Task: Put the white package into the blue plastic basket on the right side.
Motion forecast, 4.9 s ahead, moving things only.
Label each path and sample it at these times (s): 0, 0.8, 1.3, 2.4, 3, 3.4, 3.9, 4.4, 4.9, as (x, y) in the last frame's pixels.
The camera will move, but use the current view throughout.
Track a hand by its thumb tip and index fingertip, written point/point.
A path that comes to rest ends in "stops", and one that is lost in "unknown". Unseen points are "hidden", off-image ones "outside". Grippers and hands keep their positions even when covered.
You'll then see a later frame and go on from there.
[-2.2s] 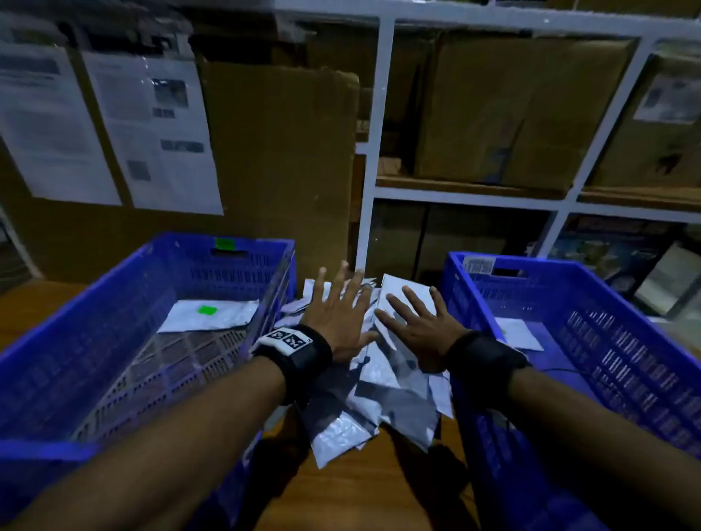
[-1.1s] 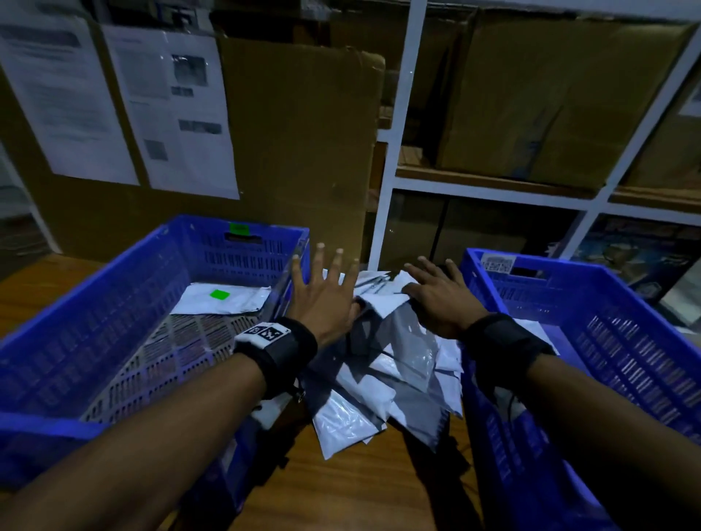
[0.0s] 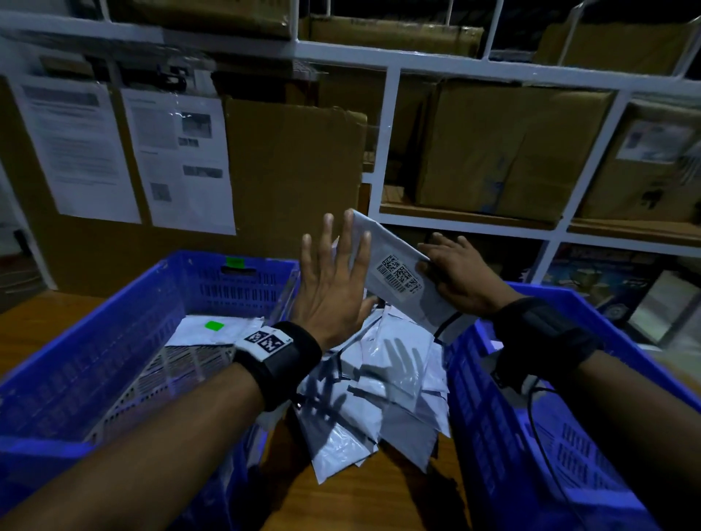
white package with barcode label: (403, 279) (531, 267) (559, 270) (520, 334) (498, 352) stops
left hand: (378, 298)/(363, 231) (522, 298)/(501, 239) (576, 328)/(544, 276) (511, 336)/(507, 315) (514, 382)/(482, 350) (515, 381)/(475, 341) (519, 377)/(479, 346) (505, 384)/(479, 349) (508, 381)/(479, 347)
right hand: (420, 266)/(415, 254) (557, 255)/(560, 273) (573, 291)/(558, 294) (533, 336)/(521, 323) (510, 379)/(494, 349) (508, 370)/(504, 350) (509, 370)/(496, 347) (499, 360)/(494, 346) (499, 362)/(494, 346)

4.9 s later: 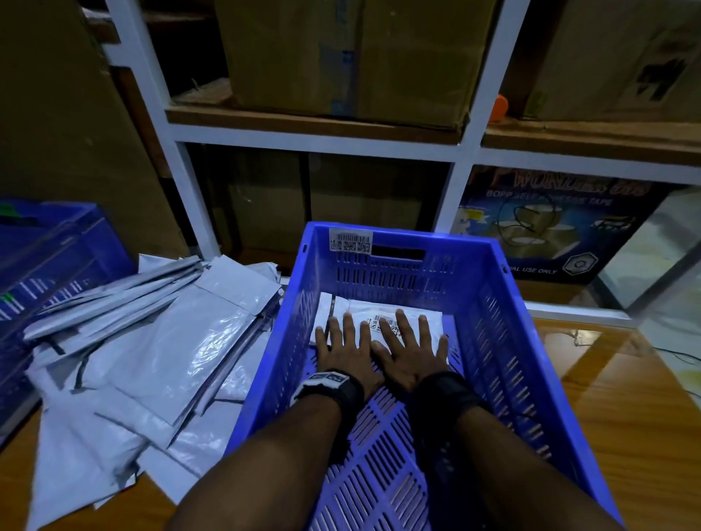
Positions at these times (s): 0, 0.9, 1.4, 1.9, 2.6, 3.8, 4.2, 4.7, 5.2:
white package with barcode label: (379, 326) (388, 338) stops
white package with barcode label: (194, 340) (194, 340) (194, 340) (194, 340) (194, 340) (126, 253) (84, 254) (206, 230) (403, 206)
left hand: (387, 367)/(362, 320) (387, 350)/(367, 295) (375, 292)/(352, 215) (130, 284)/(110, 196) (148, 418)/(170, 336) outside outside (108, 214)/(24, 74) (466, 339)/(407, 222)
right hand: (375, 344)/(383, 319) (382, 321)/(390, 295) (390, 257)/(400, 204) (105, 242)/(146, 175) (163, 364)/(162, 307) (86, 255)/(138, 238) (28, 250)/(85, 239) (200, 207)/(246, 239) (429, 246)/(450, 257)

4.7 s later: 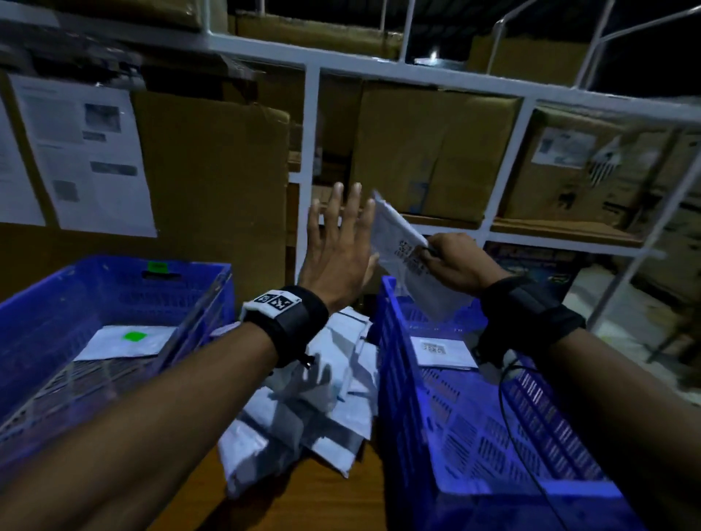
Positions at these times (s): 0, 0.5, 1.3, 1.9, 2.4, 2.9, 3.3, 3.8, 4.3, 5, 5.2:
white package with barcode label: (411, 263) (481, 256) (470, 294) (447, 334) (432, 346) (432, 346) (431, 345) (430, 347) (440, 350) stops
left hand: (375, 254)/(366, 199) (520, 320)/(478, 265) (456, 322)/(454, 291) (433, 333)/(426, 317) (444, 371)/(422, 344) (445, 375)/(419, 340) (436, 381)/(419, 341) (433, 382)/(419, 341) (451, 318)/(437, 288) (352, 287)/(332, 253) (331, 317)/(311, 286)
right hand: (419, 251)/(434, 266) (498, 273)/(502, 282) (483, 309)/(480, 265) (461, 337)/(456, 325) (443, 375)/(438, 341) (440, 359)/(438, 342) (432, 354)/(430, 340) (429, 358)/(429, 343) (460, 304)/(455, 290) (364, 276)/(362, 257) (330, 299)/(331, 290)

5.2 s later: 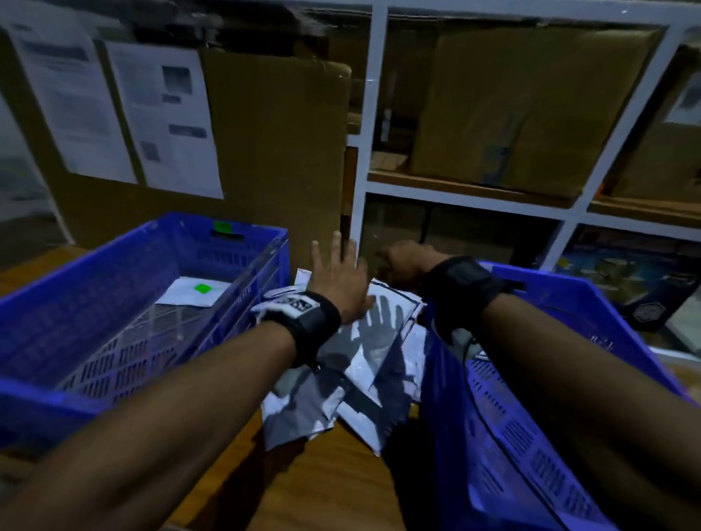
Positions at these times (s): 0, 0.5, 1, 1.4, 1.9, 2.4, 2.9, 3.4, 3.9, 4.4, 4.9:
white package with barcode label: (372, 332) (372, 332) (353, 285) (378, 247) (394, 242) (477, 252) (583, 294) (551, 269) (529, 266) (526, 315) (506, 325)
left hand: (376, 293)/(359, 258) (360, 354)/(352, 304) (334, 289)/(340, 262) (337, 225)/(328, 202) (325, 226)/(321, 218) (444, 249)/(449, 197) (548, 260)/(561, 250) (550, 292)/(509, 237) (527, 315)/(498, 280) (515, 323)/(505, 292) (483, 320)/(475, 296)
right hand: (377, 274)/(380, 264) (381, 322)/(365, 286) (368, 290)/(363, 275) (382, 228)/(390, 230) (410, 227)/(410, 220) (508, 253)/(505, 245) (584, 286)/(580, 279) (551, 278)/(556, 280) (525, 273)/(548, 238) (546, 318)/(536, 301) (526, 330)/(521, 316)

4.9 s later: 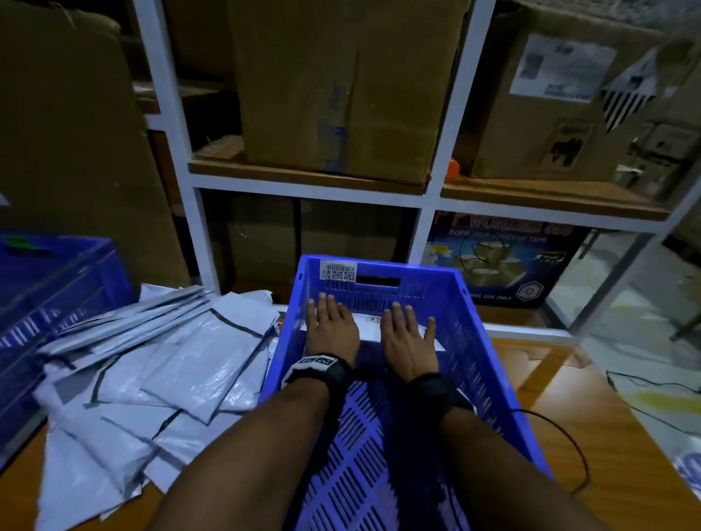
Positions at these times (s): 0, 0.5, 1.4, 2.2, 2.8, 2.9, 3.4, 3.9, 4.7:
white package with barcode label: (370, 330) (361, 343) (363, 340) (363, 340) (363, 341) (363, 342) (375, 347) stops
left hand: (343, 328)/(338, 300) (370, 373)/(351, 332) (363, 367)/(353, 322) (371, 378)/(353, 324) (373, 381)/(354, 328) (373, 380)/(354, 327) (375, 364)/(357, 314) (384, 292)/(369, 242) (199, 361)/(181, 304)
right hand: (388, 334)/(390, 316) (370, 370)/(378, 331) (358, 346)/(367, 324) (364, 348)/(375, 327) (363, 352)/(374, 328) (364, 351)/(374, 328) (377, 336)/(385, 315) (376, 239)/(378, 243) (184, 311)/(187, 297)

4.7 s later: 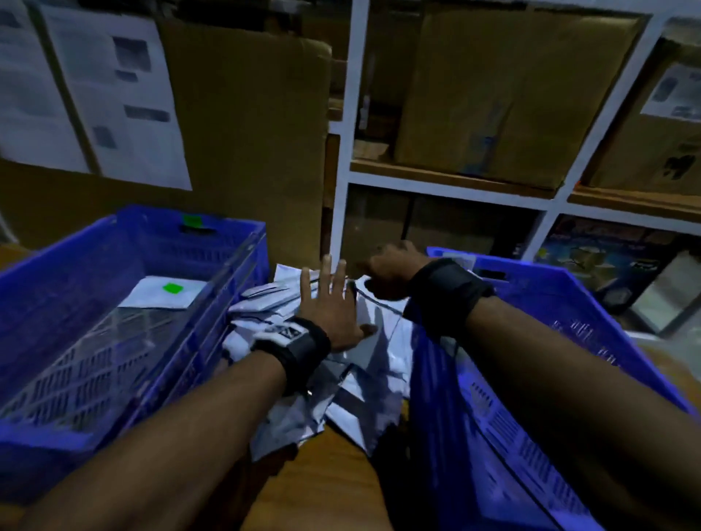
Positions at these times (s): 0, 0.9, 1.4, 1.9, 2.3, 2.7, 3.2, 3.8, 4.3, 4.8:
white package with black stripe: (375, 328) (375, 328) (348, 278) (376, 226) (489, 220) (562, 232) (546, 265) (513, 301) (484, 317) (475, 325)
left hand: (376, 324)/(350, 278) (348, 336)/(344, 295) (325, 284)/(330, 265) (329, 219)/(335, 181) (440, 234)/(447, 182) (579, 245)/(519, 212) (534, 277)/(522, 279) (482, 313)/(482, 307) (462, 322)/(456, 300) (469, 358)/(461, 313)
right hand: (370, 282)/(361, 272) (374, 341)/(353, 296) (370, 273)/(364, 268) (392, 221)/(397, 220) (511, 221)/(517, 216) (587, 265)/(596, 248) (572, 302)/(569, 248) (546, 301)/(534, 296) (511, 325)/(501, 310) (488, 351)/(483, 322)

